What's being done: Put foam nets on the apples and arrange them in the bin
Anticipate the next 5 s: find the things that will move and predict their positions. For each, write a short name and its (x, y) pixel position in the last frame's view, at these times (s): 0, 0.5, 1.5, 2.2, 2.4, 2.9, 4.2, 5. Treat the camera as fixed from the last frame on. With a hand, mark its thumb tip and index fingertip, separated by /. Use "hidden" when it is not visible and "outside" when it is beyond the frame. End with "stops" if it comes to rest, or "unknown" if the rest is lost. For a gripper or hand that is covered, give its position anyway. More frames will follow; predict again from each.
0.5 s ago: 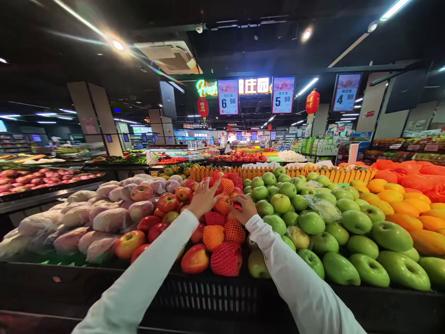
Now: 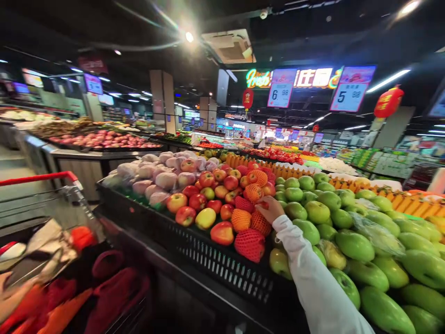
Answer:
orange foam net: hidden (46, 327) (179, 249) (184, 284) (175, 297) (179, 269) hidden (213, 307)
red apple: (185, 216) (185, 216) (185, 216) (185, 216) (185, 216) (185, 216) (185, 213) (178, 209)
right hand: (257, 206)/(256, 204) (257, 206)/(258, 204) (242, 201)/(237, 196) (164, 326)/(157, 322) (169, 309)/(169, 307) (180, 282)/(183, 284) (201, 297)/(201, 299) (197, 300)/(197, 298)

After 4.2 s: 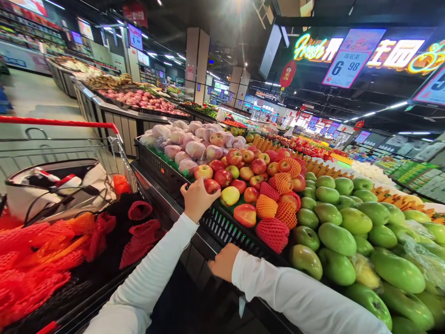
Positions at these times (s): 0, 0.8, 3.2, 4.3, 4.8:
orange foam net: hidden (225, 276) (182, 289) (201, 278) (197, 273)
red apple: (211, 186) (207, 181) (181, 255) (199, 263) (198, 268)
left hand: (219, 190)/(207, 181) (209, 182)/(199, 176) (181, 244)/(190, 259) (185, 272)/(205, 259) (187, 253)/(201, 255)
right hand: (215, 264)/(215, 265) (211, 266)/(211, 263) (190, 283)/(199, 272) (196, 251)/(210, 246) (201, 252)/(201, 242)

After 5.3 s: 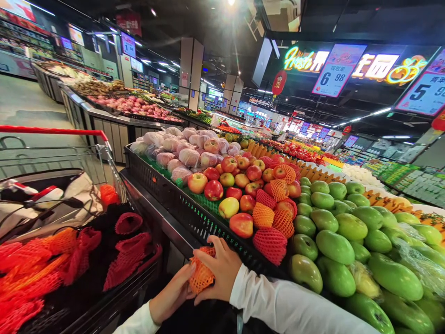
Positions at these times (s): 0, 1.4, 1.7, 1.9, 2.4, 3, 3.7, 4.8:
orange foam net: (202, 270) (202, 264) (197, 265) (186, 248) (205, 192) (211, 195) (209, 198) (208, 198)
red apple: (202, 267) (202, 259) (199, 259) (186, 245) (204, 189) (213, 193) (210, 196) (211, 197)
left hand: (197, 270)/(208, 262) (194, 253)/(196, 238) (197, 278)/(207, 253) (192, 253)/(191, 236) (214, 198)/(202, 182) (217, 203)/(212, 186) (211, 208)/(206, 191) unknown
right hand: (192, 311)/(192, 253) (195, 269)/(207, 247) (197, 269)/(202, 243) (191, 279)/(204, 235) (185, 291)/(200, 237) (182, 296)/(198, 238) (184, 292)/(195, 243) (195, 287)/(204, 289)

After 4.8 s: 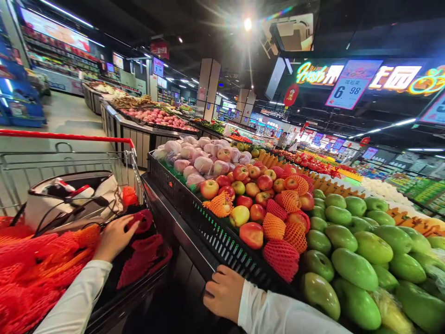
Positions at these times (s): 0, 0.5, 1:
red foam net: hidden (197, 255) (212, 266)
right hand: (202, 295)/(211, 300) (192, 301)/(190, 297) (209, 276)/(209, 272)

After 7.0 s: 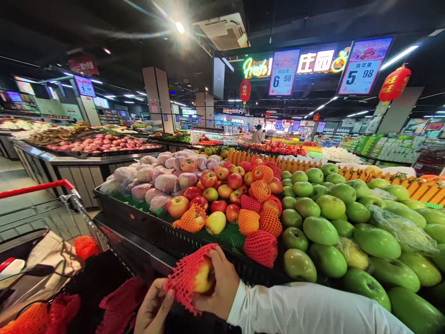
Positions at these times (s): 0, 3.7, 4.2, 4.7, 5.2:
red foam net: (189, 276) (230, 238) stops
red and yellow apple: (202, 276) (232, 231) stops
yellow apple: (216, 223) (212, 219) (187, 252) (189, 302) (183, 333)
left hand: (175, 288)/(172, 285) (215, 227)/(209, 209) unknown

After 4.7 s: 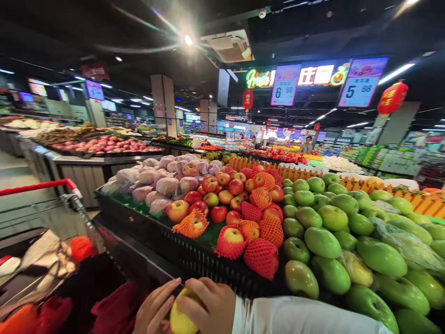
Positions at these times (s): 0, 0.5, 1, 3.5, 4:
yellow apple: (184, 314) outside outside (190, 295) (197, 280)
red foam net: (118, 302) (118, 302) (107, 307) (153, 312) (160, 298)
left hand: (175, 313)/(176, 300) (62, 306)/(53, 301) (96, 300)/(98, 298) (168, 287)/(176, 270) (169, 303)/(165, 262)
right hand: outside/(176, 300) outside outside (201, 299)/(179, 284) (206, 288)/(189, 265)

